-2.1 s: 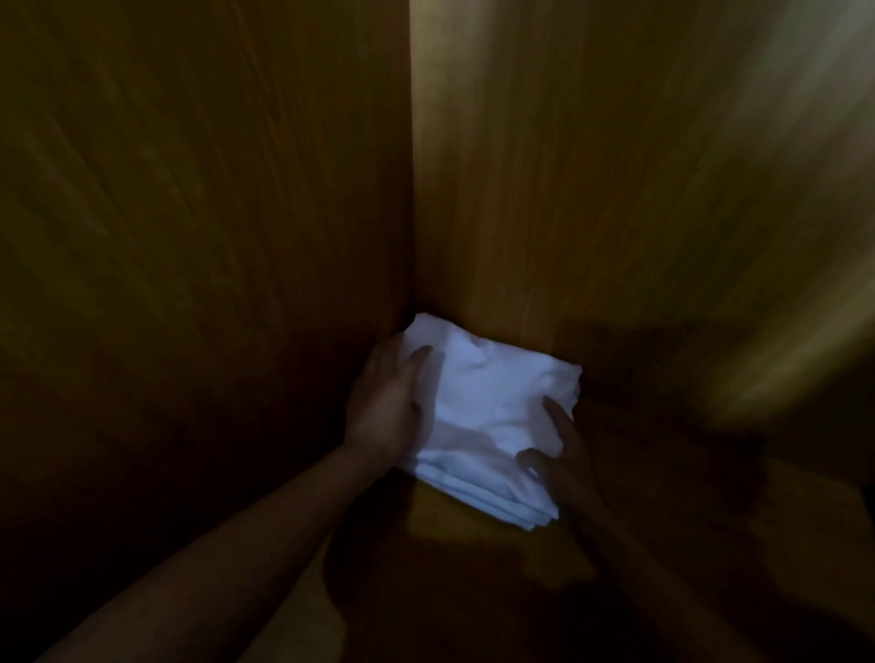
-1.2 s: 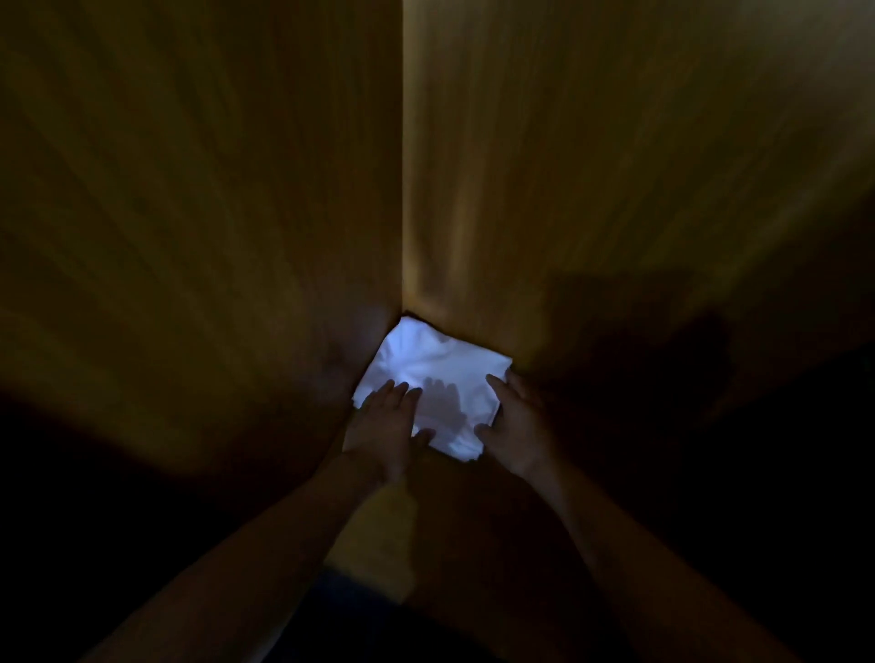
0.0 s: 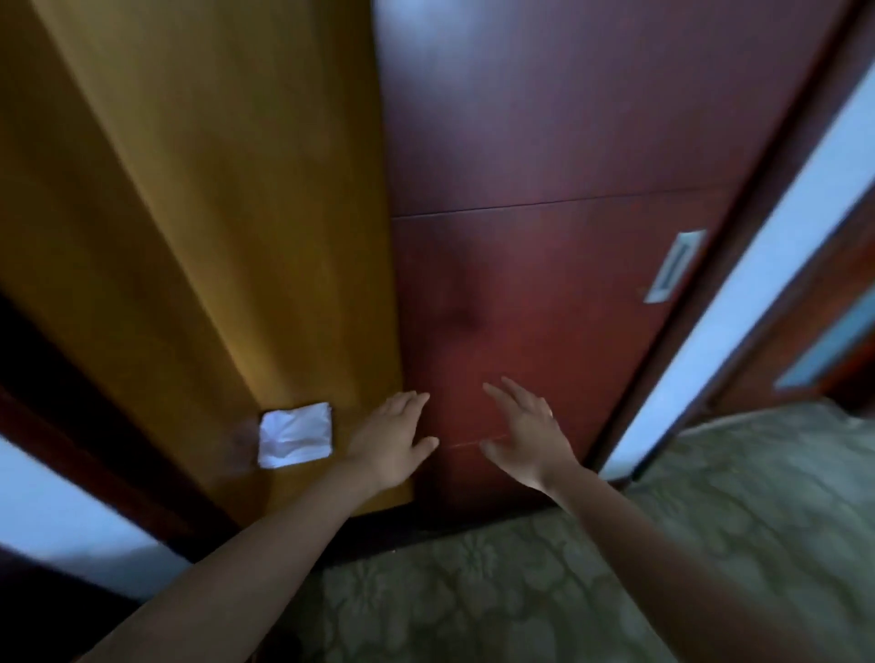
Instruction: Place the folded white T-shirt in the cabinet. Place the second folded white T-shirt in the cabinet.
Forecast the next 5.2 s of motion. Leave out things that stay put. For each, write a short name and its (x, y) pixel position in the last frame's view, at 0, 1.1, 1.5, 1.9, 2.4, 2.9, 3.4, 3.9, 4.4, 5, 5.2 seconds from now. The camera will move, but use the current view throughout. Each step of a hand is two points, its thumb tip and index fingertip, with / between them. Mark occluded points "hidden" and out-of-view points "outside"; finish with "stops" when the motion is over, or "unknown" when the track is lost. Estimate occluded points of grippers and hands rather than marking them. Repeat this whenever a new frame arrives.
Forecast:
left hand: (437, 432)/(425, 385) outside outside unknown
right hand: (481, 439)/(485, 379) outside unknown

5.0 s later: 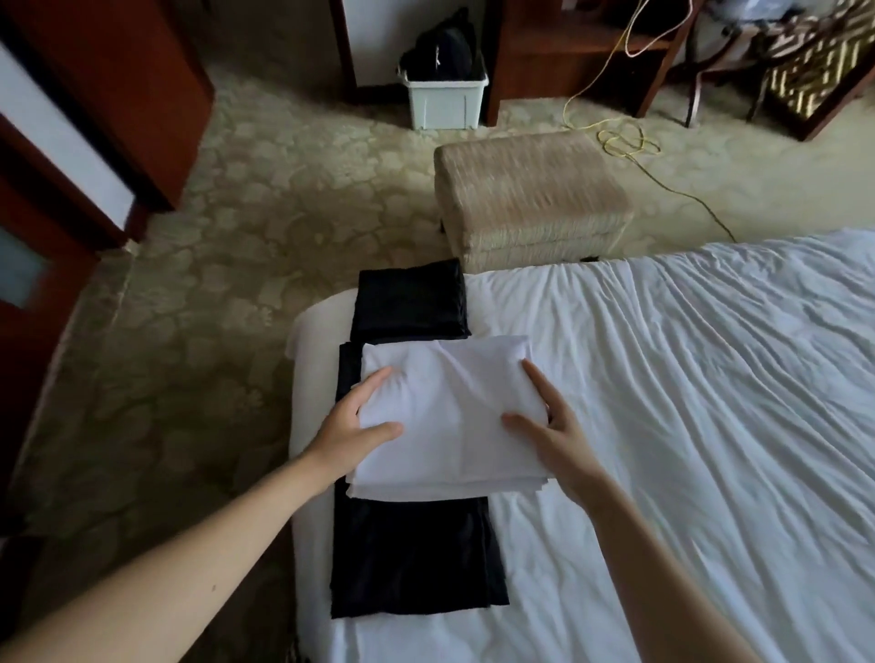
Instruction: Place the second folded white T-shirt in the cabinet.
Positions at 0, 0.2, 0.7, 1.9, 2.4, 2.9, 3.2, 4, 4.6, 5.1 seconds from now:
folded white T-shirt: (447, 416) (370, 415) (94, 524) hidden hidden hidden outside outside outside outside
left hand: (403, 422)/(390, 365) (310, 427)/(297, 370) outside unknown
right hand: (506, 416)/(523, 363) (423, 411)/(435, 351) (113, 506)/(122, 419) unknown

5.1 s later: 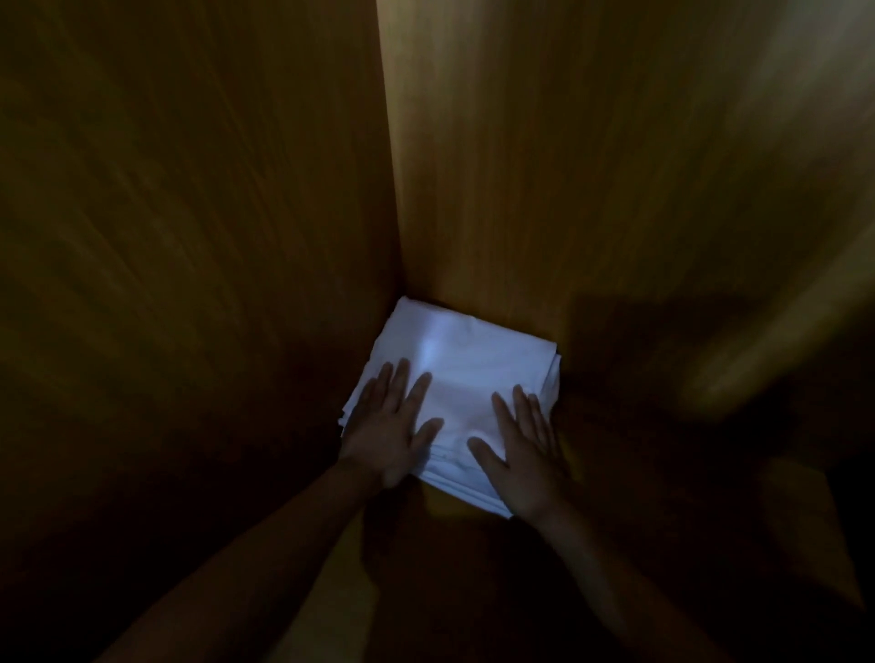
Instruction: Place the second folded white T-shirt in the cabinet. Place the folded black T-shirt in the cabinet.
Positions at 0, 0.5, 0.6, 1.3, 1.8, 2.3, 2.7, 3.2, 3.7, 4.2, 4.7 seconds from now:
left hand: (438, 418)/(425, 368) (447, 442)/(421, 390) (442, 464)/(411, 403) unknown
right hand: (471, 437)/(496, 388) (488, 455)/(505, 392) (501, 470)/(517, 395) unknown

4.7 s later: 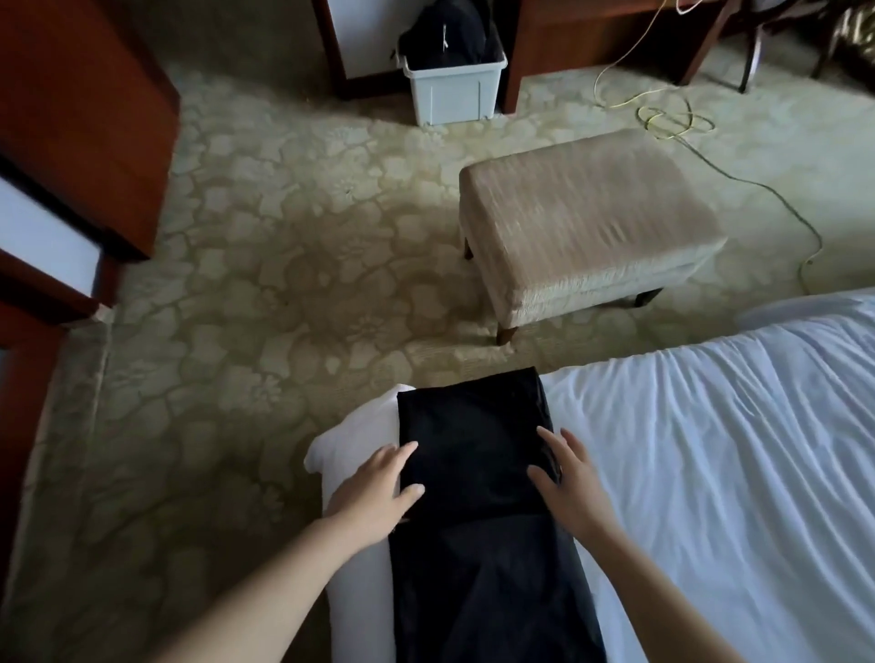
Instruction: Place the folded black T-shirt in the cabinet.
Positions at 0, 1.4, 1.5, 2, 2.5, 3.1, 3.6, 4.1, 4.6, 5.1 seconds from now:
folded black T-shirt: (474, 444) (448, 435) (419, 449) outside outside hidden hidden hidden hidden outside
left hand: (423, 478)/(415, 435) (387, 465)/(376, 402) (354, 477)/(341, 409) outside outside unknown
right hand: (530, 467)/(538, 426) (500, 434)/(498, 380) (480, 443)/(473, 384) (235, 578)/(184, 513) outside unknown

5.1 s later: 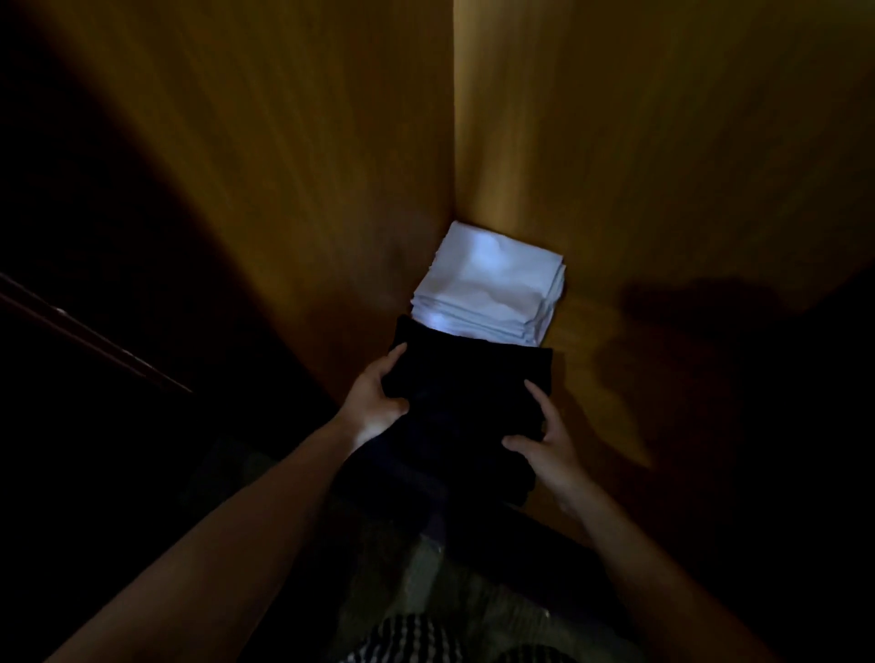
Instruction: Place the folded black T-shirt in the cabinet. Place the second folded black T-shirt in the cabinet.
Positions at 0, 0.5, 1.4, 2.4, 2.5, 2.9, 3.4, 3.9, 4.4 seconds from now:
folded black T-shirt: (458, 417) (441, 395) (465, 404) (465, 404) (465, 404) (465, 404) (465, 404) hidden hidden
left hand: (405, 409)/(403, 347) (394, 384)/(398, 333) (421, 406)/(410, 372) unknown
right hand: (504, 443)/(518, 385) (470, 428)/(488, 379) (455, 434)/(476, 389) unknown

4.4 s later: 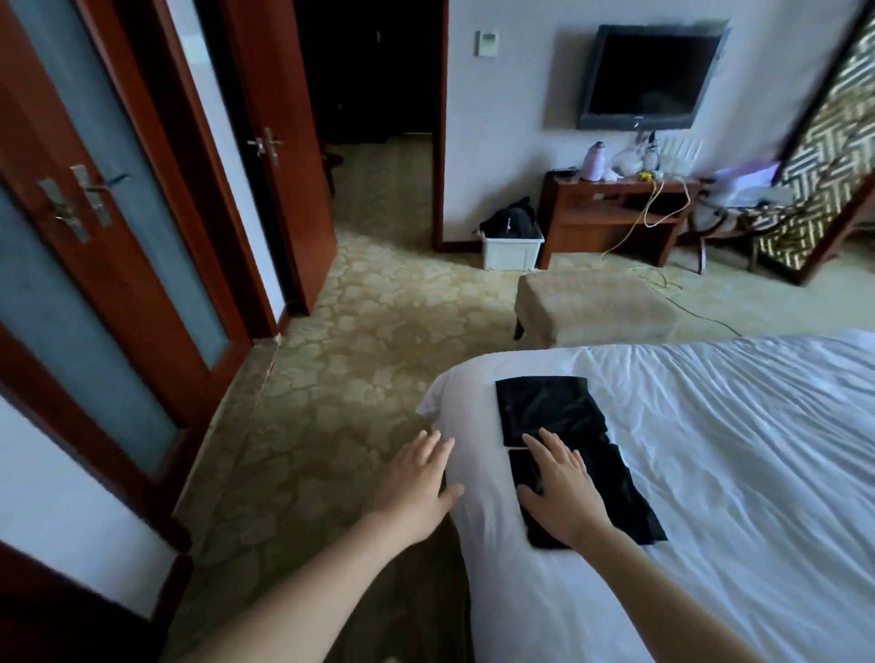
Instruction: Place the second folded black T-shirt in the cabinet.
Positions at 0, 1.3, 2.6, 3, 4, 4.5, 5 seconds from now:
folded black T-shirt: (550, 407) (550, 407) (546, 393) (497, 369) (261, 514) outside hidden
left hand: (462, 475)/(450, 428) (530, 394)/(524, 377) (524, 392)/(514, 372) (475, 372)/(462, 349) (222, 568)/(163, 539) outside unknown
right hand: (517, 479)/(525, 426) (580, 390)/(583, 374) (571, 397)/(570, 374) (522, 370)/(516, 346) (298, 474)/(264, 427) outside unknown

